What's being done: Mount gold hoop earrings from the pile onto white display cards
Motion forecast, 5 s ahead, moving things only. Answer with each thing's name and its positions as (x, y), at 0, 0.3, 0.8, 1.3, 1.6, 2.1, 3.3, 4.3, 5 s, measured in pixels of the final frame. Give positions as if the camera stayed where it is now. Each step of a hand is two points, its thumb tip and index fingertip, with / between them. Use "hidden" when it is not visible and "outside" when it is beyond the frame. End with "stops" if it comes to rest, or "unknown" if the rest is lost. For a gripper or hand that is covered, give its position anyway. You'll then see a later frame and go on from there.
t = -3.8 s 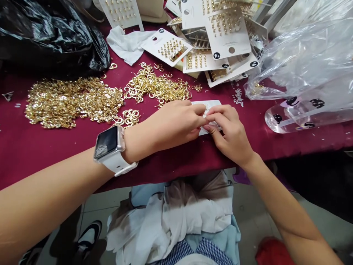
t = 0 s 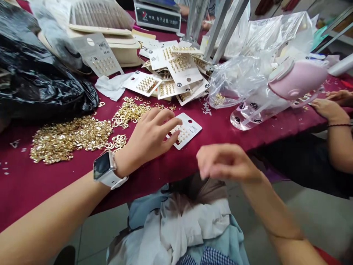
left hand: (177, 129)/(180, 126) (178, 133)/(168, 134) (178, 135)/(170, 136) (173, 131)/(169, 133) (174, 132)/(171, 132) (172, 131)/(171, 133) stops
right hand: (210, 151)/(207, 156) (203, 102)/(204, 109) (202, 108)/(200, 109) (202, 106)/(201, 108) (189, 110)/(191, 112) (173, 129)/(175, 129) (173, 130)/(176, 131) (173, 130)/(177, 131) (177, 130)/(176, 133)

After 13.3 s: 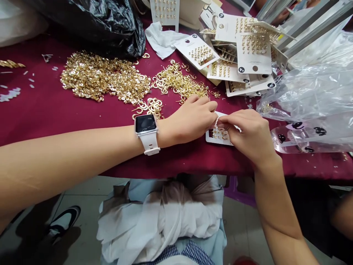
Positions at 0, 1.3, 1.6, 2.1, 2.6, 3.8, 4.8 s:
white earring display card: (224, 130) (227, 129) (224, 128) (215, 128) (220, 128) stops

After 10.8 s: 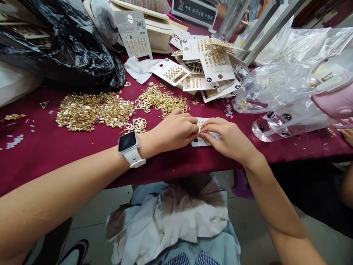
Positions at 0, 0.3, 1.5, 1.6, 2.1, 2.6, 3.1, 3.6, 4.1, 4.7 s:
right hand: (201, 134)/(198, 139) (203, 133)/(201, 137) (203, 133)/(202, 135) (203, 134)/(201, 137) (204, 133)/(202, 136) (206, 131)/(203, 133) (239, 118)/(233, 114) (233, 120)/(228, 118) (236, 118)/(230, 119) (236, 121)/(235, 123)

